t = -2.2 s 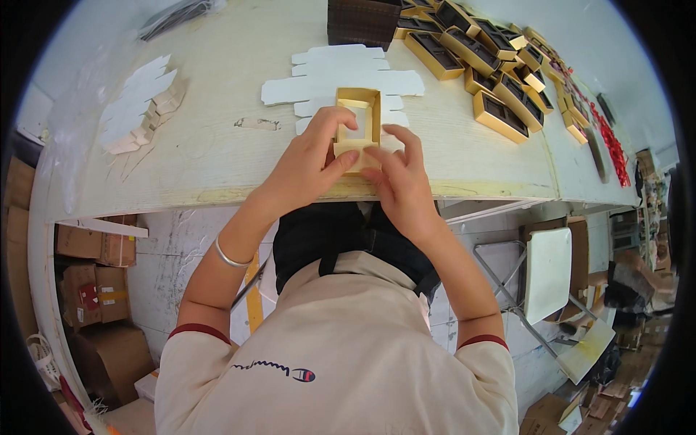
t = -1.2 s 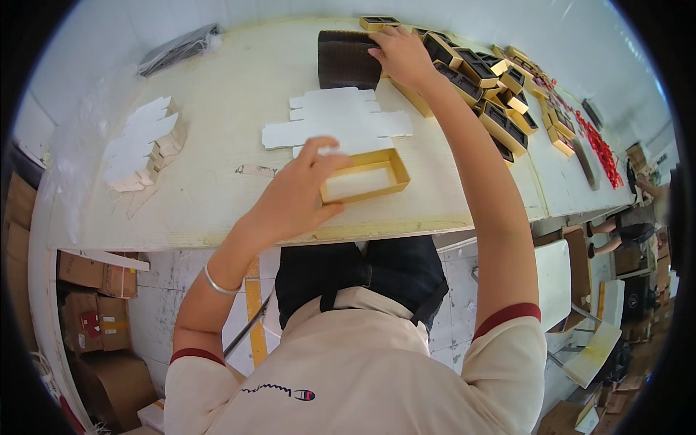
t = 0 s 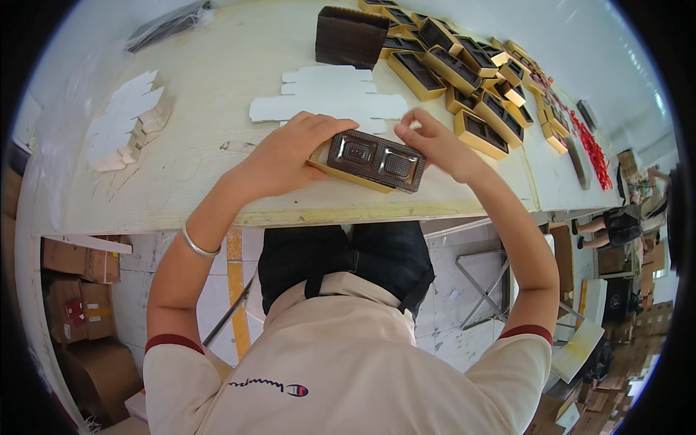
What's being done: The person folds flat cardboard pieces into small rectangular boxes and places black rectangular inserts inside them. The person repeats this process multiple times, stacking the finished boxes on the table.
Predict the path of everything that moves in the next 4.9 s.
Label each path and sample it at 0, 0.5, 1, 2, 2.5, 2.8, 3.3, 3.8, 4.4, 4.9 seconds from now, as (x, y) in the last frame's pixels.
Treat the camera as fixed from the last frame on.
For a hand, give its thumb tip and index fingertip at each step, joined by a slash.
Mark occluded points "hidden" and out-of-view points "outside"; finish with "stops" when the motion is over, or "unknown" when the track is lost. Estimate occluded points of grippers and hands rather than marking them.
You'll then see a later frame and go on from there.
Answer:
gold cardboard box: (357, 165) (356, 164) (347, 163) (348, 164) (453, 65) hidden hidden hidden hidden hidden
black plastic insert: (376, 160) (384, 161) (351, 161) (351, 162) (454, 62) hidden hidden hidden hidden hidden
gold cardboard box: (328, 100) (328, 100) (328, 100) (328, 100) (328, 100) (332, 112) (344, 143) (344, 138) (341, 129) (342, 121)
left hand: (322, 174)/(356, 126) (318, 178)/(355, 122) (355, 199)/(361, 129) (345, 165)/(354, 130) unknown
right hand: (397, 130)/(396, 130) (415, 195)/(401, 158) (394, 189)/(373, 162) (360, 204)/(368, 162) (438, 81)/(445, 47) (353, 172)/(358, 138) (376, 167)/(373, 159) (370, 174)/(362, 161) (363, 162)/(357, 152) (347, 129)/(357, 133)

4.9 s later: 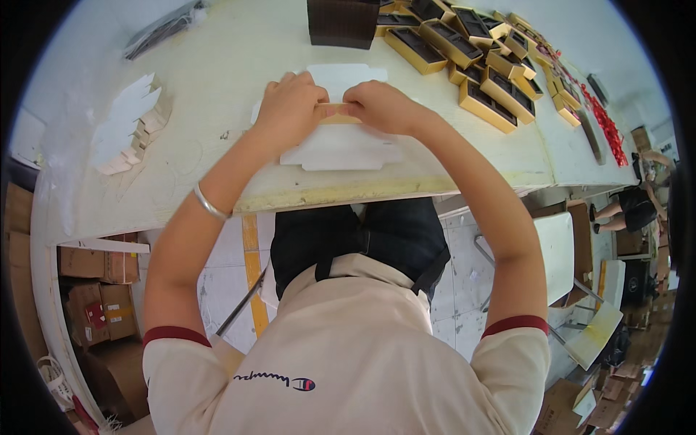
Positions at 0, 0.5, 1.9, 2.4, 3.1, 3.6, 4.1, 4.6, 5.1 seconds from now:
gold cardboard box: (337, 100) (350, 113) (341, 131) (343, 152) (349, 134) (350, 133) (349, 125) (348, 125) (355, 141)
left hand: (331, 102)/(318, 95) (314, 100)/(320, 89) (323, 136)/(321, 129) (309, 136)/(333, 116) (342, 180)/(351, 157) (352, 173)/(346, 164) (351, 147)/(349, 130) (351, 163)/(351, 153) (349, 176)/(336, 162)
right hand: (345, 108)/(356, 112) (361, 201)/(349, 154) (357, 145)/(360, 143) (352, 190)/(345, 182) (358, 178)/(363, 161) (379, 201)/(352, 167) (363, 159)/(366, 137) (368, 166)/(366, 158) (363, 178)/(356, 160)

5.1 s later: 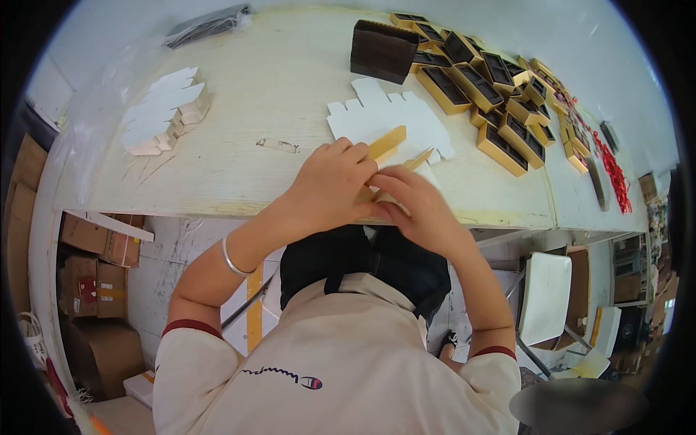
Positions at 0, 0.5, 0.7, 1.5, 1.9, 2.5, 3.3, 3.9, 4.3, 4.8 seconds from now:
gold cardboard box: (383, 169) (369, 158) (375, 167) (369, 158) (372, 153) (369, 148) (381, 154) (375, 154) (369, 124) (396, 151)
left hand: (372, 200)/(362, 185) (353, 200)/(368, 175) (349, 204)/(353, 185) (368, 195)/(365, 187) (371, 167)/(373, 163) (364, 190)/(369, 179) (371, 196)/(364, 188) (379, 196)/(356, 186) (349, 153)/(356, 98) (362, 170)/(368, 126)
right hand: (384, 203)/(380, 185) (377, 209)/(380, 196) (412, 194)/(401, 175) (399, 226)/(388, 204) (383, 184)/(391, 155) (381, 194)/(381, 180) (380, 128)/(380, 118) (395, 137)/(391, 130) (405, 109)/(413, 118) (410, 38)/(416, 35)

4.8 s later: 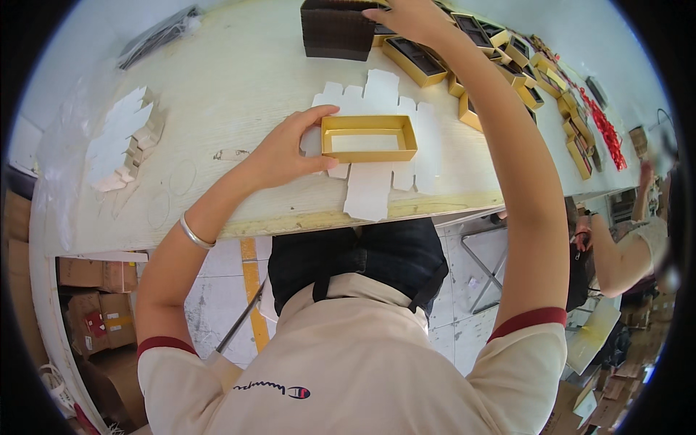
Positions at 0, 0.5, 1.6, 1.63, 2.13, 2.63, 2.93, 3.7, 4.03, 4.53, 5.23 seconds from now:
gold cardboard box: (369, 138) (365, 140) (363, 158) (360, 156) (360, 145) (360, 154) (354, 149) hidden hidden hidden hidden
gold cardboard box: (375, 141) (375, 141) (375, 141) (375, 141) (375, 141) (375, 141) (375, 141) (362, 150) (353, 164) (351, 160) (347, 152)
stack of flat white cardboard blanks: (375, 144) (375, 144) (375, 144) (375, 144) (375, 144) (375, 144) (375, 144) (363, 154) (354, 170) (353, 168) (354, 129)
left hand: (333, 165)/(334, 114) (337, 163)/(335, 114) (339, 170)/(345, 118) (340, 171)/(346, 119) (359, 173)/(354, 115) (345, 147)/(347, 112) (336, 152)/(344, 111) (336, 225)/(341, 161) (319, 230)/(327, 183) (331, 224)/(328, 193) (338, 197)/(337, 183)
right hand: (369, 10)/(377, 6) (347, 0)/outside (416, 164)/(404, 134) (413, 170)/(402, 144) (398, 159)/(382, 142) (374, 170)/(370, 143) (365, 193)/(381, 134) (385, 187)/(382, 117) (399, 222)/(385, 165) (389, 220)/(379, 185) (384, 192)/(379, 178)

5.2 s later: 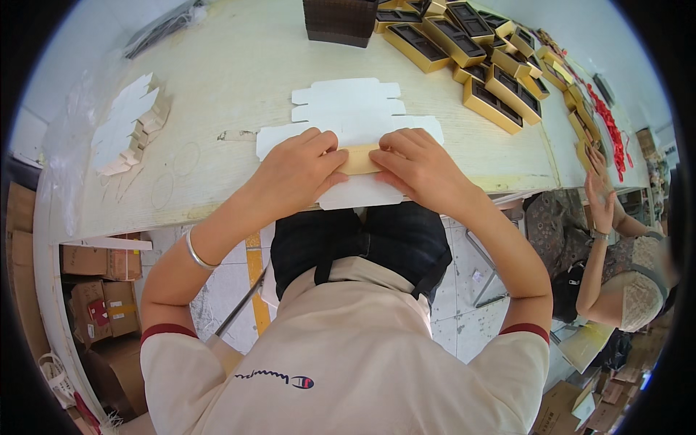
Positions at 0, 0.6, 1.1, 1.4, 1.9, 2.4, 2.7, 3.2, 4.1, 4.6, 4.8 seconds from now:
gold cardboard box: (349, 133) (343, 125) (325, 76) (340, 118) (344, 165) (346, 162) (343, 127) (347, 128) (339, 144) (345, 145) (344, 138)
left hand: (340, 178)/(339, 164) (332, 132)/(328, 131) (346, 97)/(347, 90) (318, 93)/(320, 88) (355, 143)/(357, 137) (360, 149)/(360, 149) (348, 147)/(351, 123) (334, 152)/(328, 149) (318, 139)/(344, 109) (332, 182)/(339, 160) (348, 174)/(350, 157)
right hand: (387, 174)/(381, 159) (363, 135)/(367, 125) (353, 137)/(350, 124) (414, 182)/(407, 147) (358, 178)/(361, 158) (359, 181)/(364, 171) (363, 147)/(368, 143) (372, 149)/(372, 146) (378, 134)/(370, 131) (370, 172)/(368, 163) (358, 166)/(350, 142)

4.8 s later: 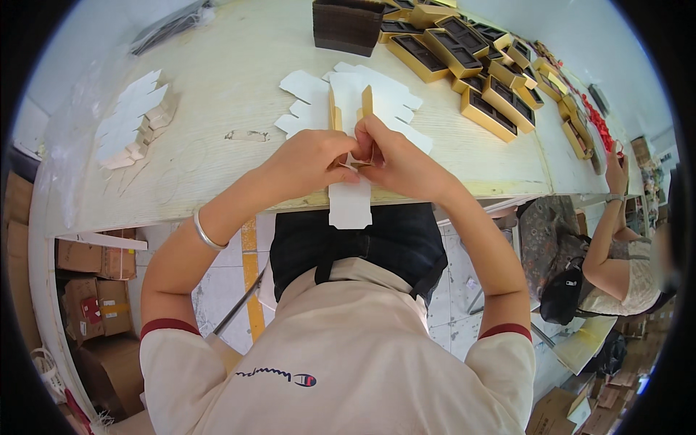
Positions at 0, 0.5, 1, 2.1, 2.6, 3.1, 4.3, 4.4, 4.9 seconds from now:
gold cardboard box: (350, 141) (341, 134) (337, 128) (358, 151) (353, 136) (350, 137) (349, 129) (352, 131) (346, 136)
left hand: (352, 177)/(354, 161) (355, 163)/(343, 166) (349, 149)/(344, 131) (335, 195)/(339, 173) (356, 180)/(348, 175) (353, 175)/(347, 169) (341, 173)/(339, 167) (347, 175)/(347, 164) (328, 183)/(322, 160)
right hand: (361, 169)/(355, 146) (369, 191)/(357, 160) (356, 158)/(357, 147) (404, 165)/(383, 142) (366, 181)/(370, 170) (378, 197)/(372, 177) (362, 177)/(358, 170) (360, 177)/(357, 169) (363, 181)/(337, 151)

